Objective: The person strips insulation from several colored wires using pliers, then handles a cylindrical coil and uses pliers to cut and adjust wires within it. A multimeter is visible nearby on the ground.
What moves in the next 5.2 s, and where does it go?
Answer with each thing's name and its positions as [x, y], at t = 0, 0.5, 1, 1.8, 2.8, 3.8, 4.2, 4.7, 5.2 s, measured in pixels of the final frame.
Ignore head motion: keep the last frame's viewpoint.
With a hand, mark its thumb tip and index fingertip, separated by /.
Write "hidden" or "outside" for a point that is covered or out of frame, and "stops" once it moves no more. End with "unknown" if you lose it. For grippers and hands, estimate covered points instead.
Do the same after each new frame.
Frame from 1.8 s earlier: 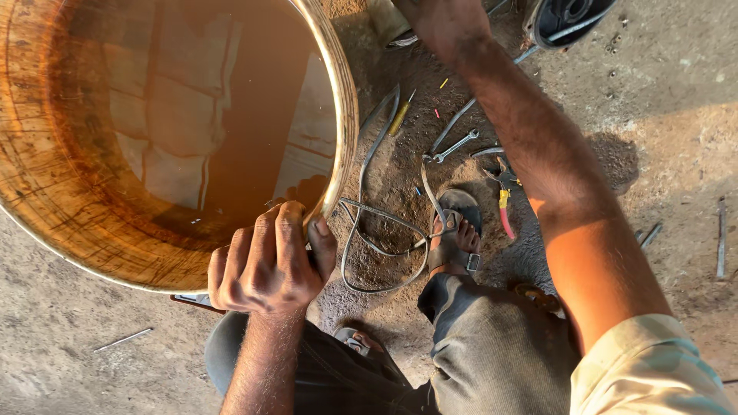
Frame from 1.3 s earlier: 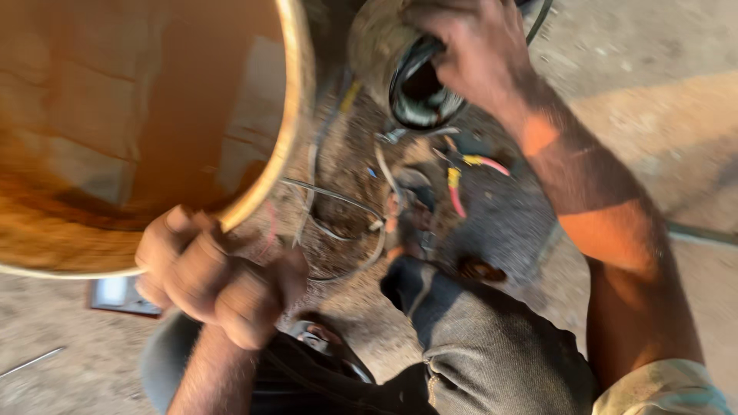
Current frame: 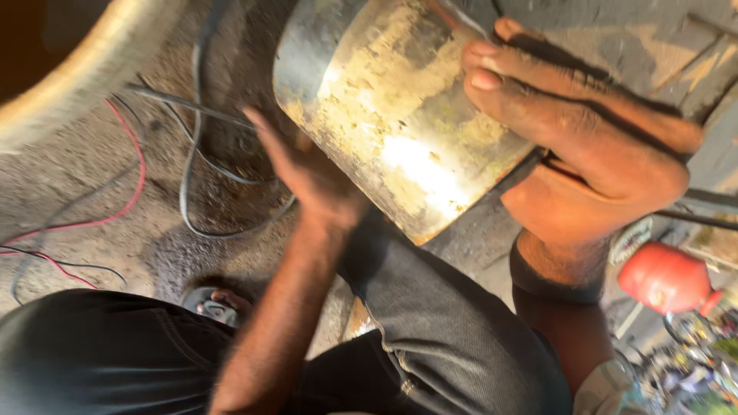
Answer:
cylindrical metal motor stator with wire coils: [404, 115] [468, 126] [429, 67] [256, 99] [257, 60] hidden hidden hidden hidden
left hand: [248, 123]/[276, 86] [312, 167]/[394, 104] [268, 179]/[364, 72] [144, 173]/[302, 86] [107, 170]/[300, 70] unknown
right hand: [469, 95]/[468, 61] [526, 138]/[550, 89] [582, 72]/outside unknown

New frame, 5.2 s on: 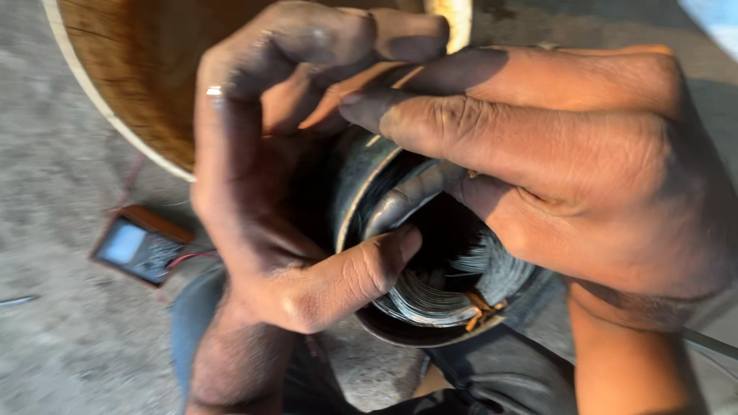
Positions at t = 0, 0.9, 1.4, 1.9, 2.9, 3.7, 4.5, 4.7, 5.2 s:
cylindrical metal motor stator with wire coils: [432, 236] [479, 218] [491, 215] [491, 213] [479, 211] [467, 208] [470, 209] stops
left hand: [376, 209]/[297, 56] [456, 209]/[343, 25] [464, 213]/[344, 22] [464, 209]/[340, 15] [419, 195]/outside [406, 178]/outside [419, 174]/outside [421, 177]/[309, 1] [432, 178]/[330, 17]
right hand: [440, 151]/[356, 89] [586, 317]/[589, 216] [595, 296]/[604, 214] [585, 303]/[593, 234] [609, 296]/[672, 139] [595, 299]/[645, 136] [622, 197]/[655, 113] [621, 199]/[654, 118] [611, 210]/[656, 112]

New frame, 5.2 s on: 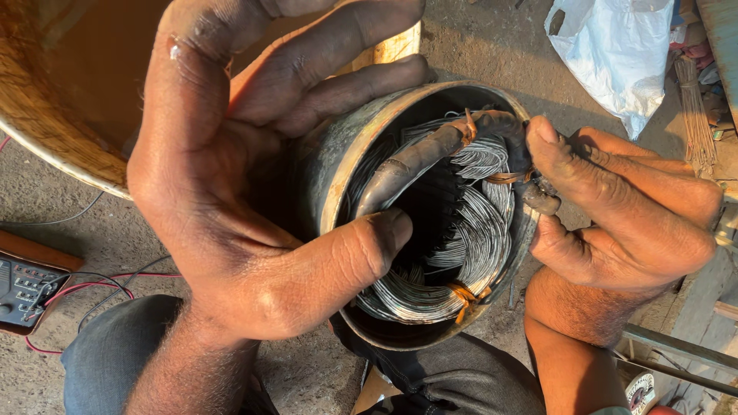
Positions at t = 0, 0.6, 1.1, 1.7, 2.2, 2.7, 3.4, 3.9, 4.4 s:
cylindrical metal motor stator with wire coils: [421, 214] [423, 216] [418, 210] [403, 208] [398, 200] [394, 202] [416, 177] [432, 136] [374, 146]
pliers with red and yellow handles: hidden hidden hidden hidden hidden hidden [499, 195] [681, 194] [522, 99]
left hand: [400, 181]/[304, 24] [398, 182]/[309, 38] [386, 188]/[294, 52] [376, 195]/[294, 73] [363, 181]/[190, 2] [359, 187]/[325, 78] [364, 136]/[248, 55] [388, 82]/[356, 68] [329, 113]/[279, 7]
right hand: [524, 209]/[552, 131] [527, 215]/[558, 146] [523, 221]/[544, 151] [465, 192]/[471, 157] [370, 198]/[376, 177] [426, 201]/[432, 184] [493, 185]/[488, 191] [662, 206]/[657, 186] [477, 122]/[482, 108]

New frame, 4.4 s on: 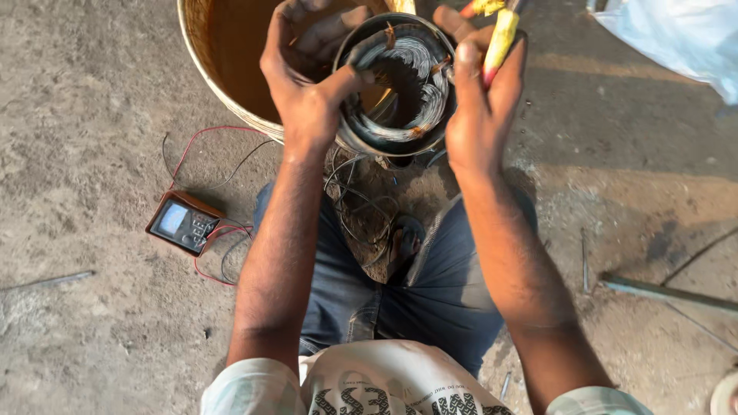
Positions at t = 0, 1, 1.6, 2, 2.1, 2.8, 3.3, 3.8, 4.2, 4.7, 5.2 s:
cylindrical metal motor stator with wire coils: [394, 86] [328, 103] [340, 71] [362, 65] [367, 65] [384, 89] [387, 87] [382, 85] [386, 82] [375, 83] [377, 74]
pliers with red and yellow handles: [498, 25] [410, 30] outside outside outside [600, 52] [523, 33] [512, 31] [519, 48] [470, 75] outside
left hand: [363, 70]/[325, 3] [290, 95]/[250, 31] [340, 49]/outside [345, 17]/outside [348, 17]/outside [359, 61]/[354, 20] [357, 55]/[361, 8] [348, 57]/[353, 12] [354, 54]/[355, 12] [349, 65]/[347, 20] [341, 54]/[346, 8]
right hand: [466, 51]/[471, 41] [372, 77]/[383, 65] [383, 42]/[397, 18] [400, 23]/[415, 7] [415, 19]/[426, 8] [612, 72]/[580, 80] [538, 60]/outside [567, 15]/outside [514, 82]/[510, 70] [455, 92]/[442, 107] outside

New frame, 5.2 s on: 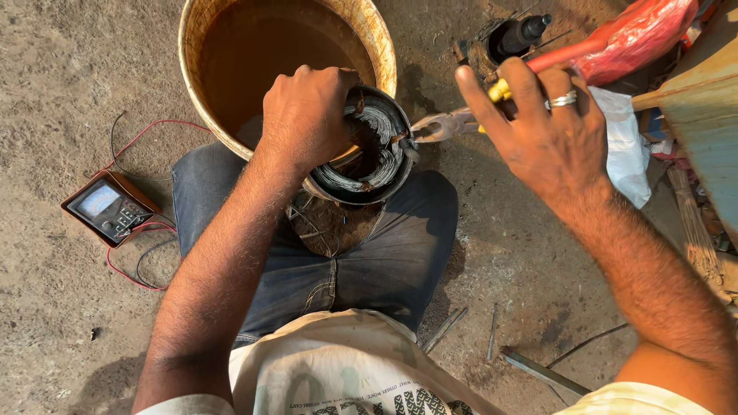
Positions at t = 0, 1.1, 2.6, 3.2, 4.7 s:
pliers with red and yellow handles: [482, 113] [461, 141] [475, 137] [467, 152] [470, 158]
left hand: [336, 123]/[349, 91] [339, 115]/[355, 84] [341, 112]/[362, 80] [344, 114]/[357, 87] [349, 119]/[363, 90]
right hand: [506, 99]/[467, 72] [461, 147]/[470, 144] [461, 160]/[482, 150] [453, 153]/[451, 140] [472, 162]/[460, 139]

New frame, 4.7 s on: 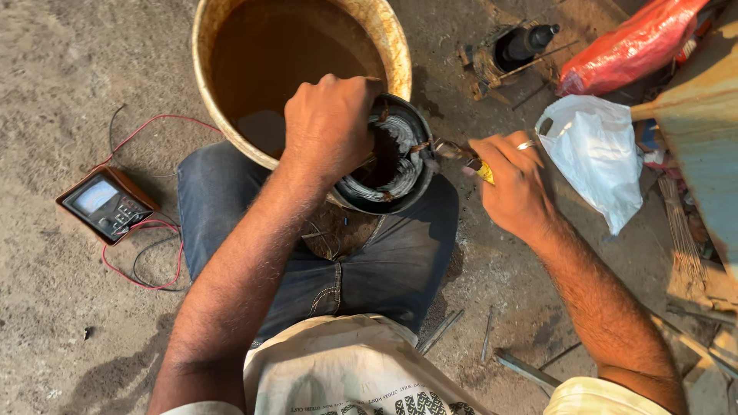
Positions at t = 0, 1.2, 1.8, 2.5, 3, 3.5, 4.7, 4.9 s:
pliers with red and yellow handles: [479, 166] [475, 167] [458, 170] [474, 170] [461, 184] [490, 158] [478, 174] [475, 181]
left hand: [360, 123]/[375, 95] [359, 125]/[375, 94] [354, 124]/[372, 89] [357, 126]/[361, 101] [356, 126]/[372, 94] stops
right hand: [481, 171]/[469, 148] [481, 172]/[490, 164] [446, 180]/[449, 182] [485, 180]/[487, 155] [449, 191]/[449, 204] [496, 168]/[496, 135] [482, 183]/[488, 158] [454, 192]/[470, 197]

